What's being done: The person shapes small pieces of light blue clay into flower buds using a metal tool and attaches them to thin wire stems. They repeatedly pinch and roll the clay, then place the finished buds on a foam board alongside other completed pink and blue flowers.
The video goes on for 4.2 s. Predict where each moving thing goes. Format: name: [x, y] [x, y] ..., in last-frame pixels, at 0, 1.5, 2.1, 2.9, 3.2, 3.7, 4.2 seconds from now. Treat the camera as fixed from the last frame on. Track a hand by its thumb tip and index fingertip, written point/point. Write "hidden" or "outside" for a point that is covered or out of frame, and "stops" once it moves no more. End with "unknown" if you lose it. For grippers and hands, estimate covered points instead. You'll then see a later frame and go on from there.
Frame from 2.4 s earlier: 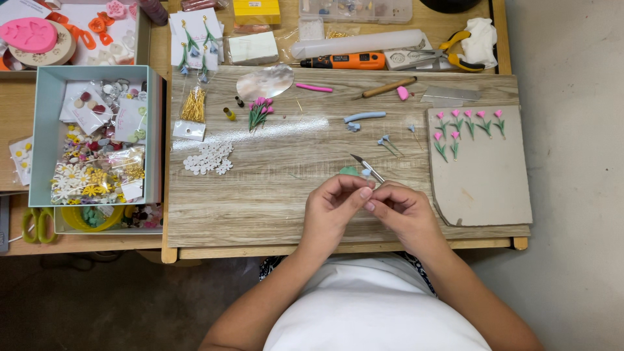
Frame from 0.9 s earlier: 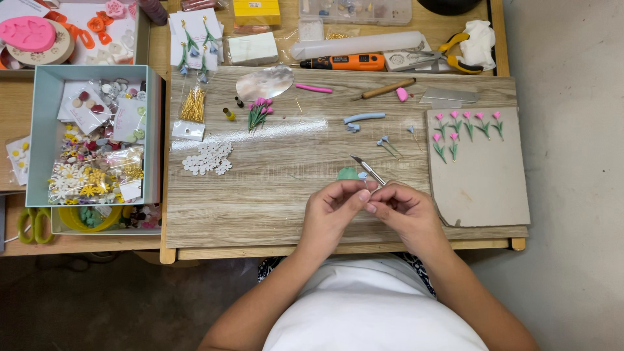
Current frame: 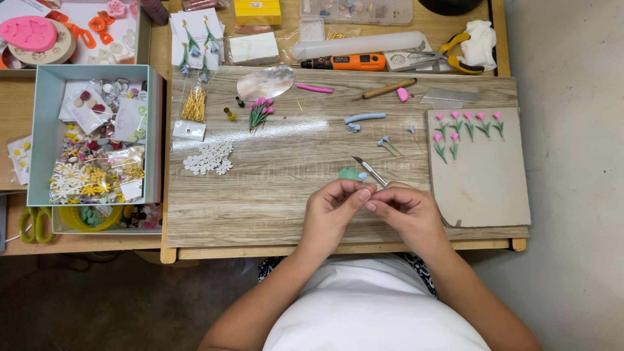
silver craft knife: [374, 175] [374, 175] [374, 175] [374, 175] [374, 175] [374, 175] [390, 169]
light blue clay bud on wire stem: [364, 177] [359, 181] [365, 174] [387, 143] [391, 138] stops
left hand: [367, 190]/[369, 187] [372, 193]/[374, 188] [364, 191]/[374, 181] [358, 188]/[363, 176] [354, 190]/[345, 205] [340, 187]/[330, 193] [320, 177]/[327, 188]
right hand: [366, 205]/[365, 203] [365, 207]/[367, 203] [373, 200]/[372, 198] [408, 161]/[411, 157] [410, 151]/[414, 149] [395, 178]/[401, 170] [388, 184]/[393, 181]

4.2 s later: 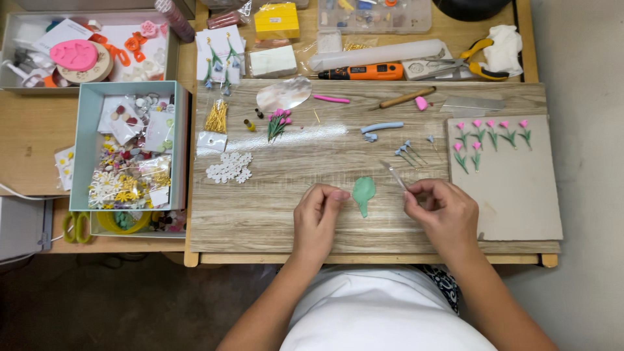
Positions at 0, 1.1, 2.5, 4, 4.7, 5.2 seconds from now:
silver craft knife: [405, 187] [398, 266] [384, 265] [395, 273] [386, 263] [401, 256]
left hand: [337, 188]/[344, 199] [346, 190]/[351, 187] [345, 192]/[349, 187] [346, 193]/[350, 189] [346, 194]/[349, 190] [351, 213]/[356, 202]
right hand: [407, 195]/[412, 192] [374, 237]/[379, 239] [371, 234]/[376, 238] [377, 249]/[381, 254] [366, 239]/[373, 242] [379, 238]/[385, 239]

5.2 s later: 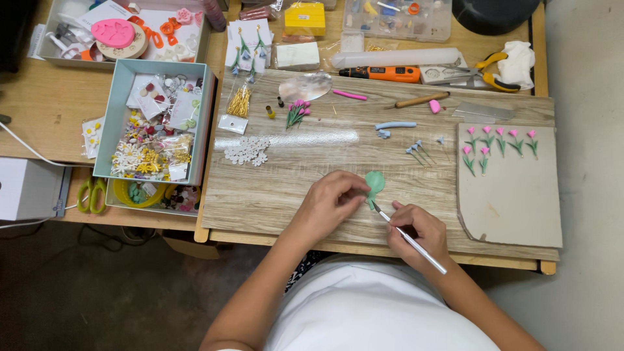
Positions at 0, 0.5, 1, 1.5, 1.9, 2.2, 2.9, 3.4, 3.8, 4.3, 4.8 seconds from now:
silver craft knife: [409, 239] [416, 234] [415, 196] [409, 193] [398, 189] [410, 183] stops
left hand: [363, 199]/[368, 189] [365, 205]/[365, 203] [367, 209]/[364, 206] [326, 187]/[323, 179] [325, 189]/[323, 186] [328, 181]/[327, 178] [327, 174]/[326, 174] [333, 178]/[327, 177] [343, 169]/[351, 170] [390, 193]/[392, 192] [383, 196]/[390, 199]
right hand: [387, 226]/[393, 227] [393, 219]/[400, 223] [400, 197]/[402, 186] [399, 197]/[401, 188] [388, 214]/[391, 193] [386, 219]/[389, 190] [394, 218]/[401, 189] [396, 217]/[402, 199] [404, 208]/[404, 196] [436, 182]/[438, 180] [433, 169]/[435, 164]

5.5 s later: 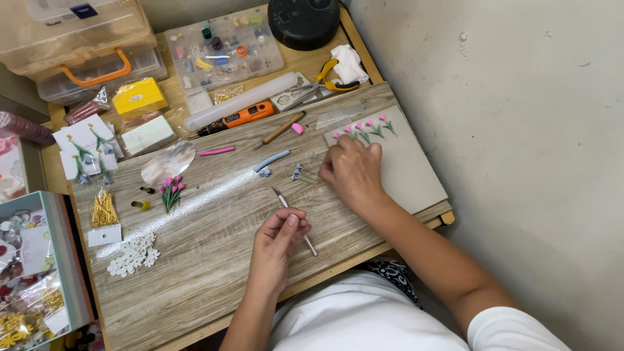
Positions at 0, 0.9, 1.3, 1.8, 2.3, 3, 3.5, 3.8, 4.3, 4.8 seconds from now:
light blue clay bud on wire stem: hidden [336, 200] [340, 196] [336, 197] [332, 196] [324, 198] [326, 193] [327, 192] [326, 194] [321, 191]
left hand: [294, 218]/[303, 216] [331, 200]/[335, 190] [326, 202]/[323, 179] [331, 204]/[326, 181] [330, 203]/[328, 183] [334, 202]/[311, 178] [329, 199]/[315, 177] [321, 200]/[320, 176] [336, 202]/[344, 197] [323, 197]/[343, 197]
right hand: [322, 171]/[329, 168] [349, 211]/[349, 208] [352, 208]/[353, 204] [349, 211]/[349, 207] [343, 208]/[344, 204] [338, 209]/[341, 206] [335, 208]/[331, 213] [335, 211]/[330, 212] [335, 213]/[334, 214] [333, 213]/[328, 218]

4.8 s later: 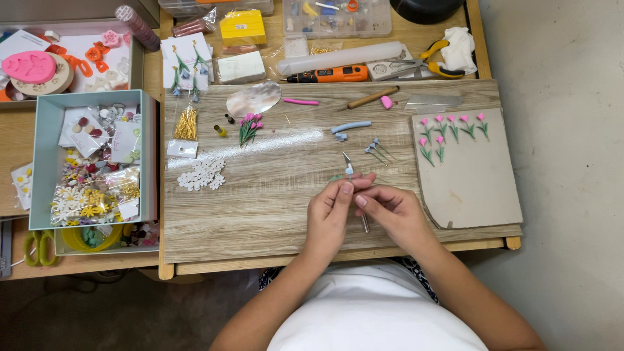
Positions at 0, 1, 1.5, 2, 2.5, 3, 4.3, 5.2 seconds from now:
light blue clay bud on wire stem: [350, 173] [357, 181] [366, 190] [367, 194] [363, 192] stops
left hand: [349, 181]/[369, 181] [357, 187]/[365, 187] [359, 202]/[370, 195] [360, 206]/[371, 200] [338, 189]/[375, 200] [333, 190]/[366, 199] [318, 182]/[369, 196] [318, 185]/[372, 199]
right hand: [356, 198]/[350, 203] [366, 194]/[371, 164] [368, 197]/[371, 162] [366, 203]/[376, 153] [357, 205]/[373, 150] [360, 205]/[379, 145] [362, 199]/[396, 135] [346, 206]/[385, 136]

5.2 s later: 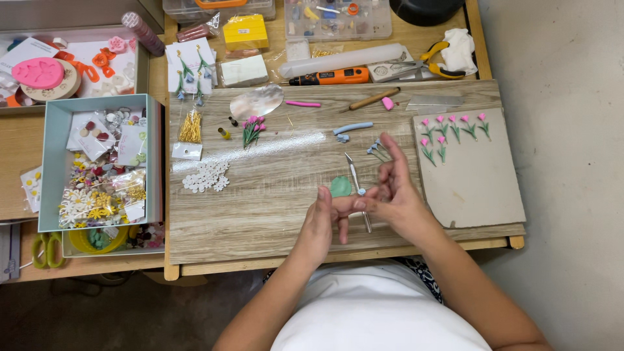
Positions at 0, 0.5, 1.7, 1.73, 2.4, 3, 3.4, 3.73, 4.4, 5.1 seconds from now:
light blue clay bud on wire stem: [362, 192] [361, 186] [349, 181] [348, 181] [346, 181] [349, 181] [366, 189] [370, 196] stops
left hand: [320, 184]/[374, 197] [357, 195]/[366, 191] [357, 191]/[352, 183] [357, 191]/[352, 184] [353, 188]/[355, 186] [356, 192]/[356, 187] [362, 199]/[367, 197] [364, 212]/[373, 204] [361, 209]/[372, 201] [363, 206]/[375, 207]
right hand: [348, 205]/[386, 136] [367, 189]/[407, 132] [355, 201]/[353, 208] [354, 202]/[352, 209] [361, 203]/[357, 207] [351, 205]/[347, 207] [359, 208]/[361, 178] [365, 208]/[366, 170] [366, 206]/[375, 153] [353, 208]/[372, 146]

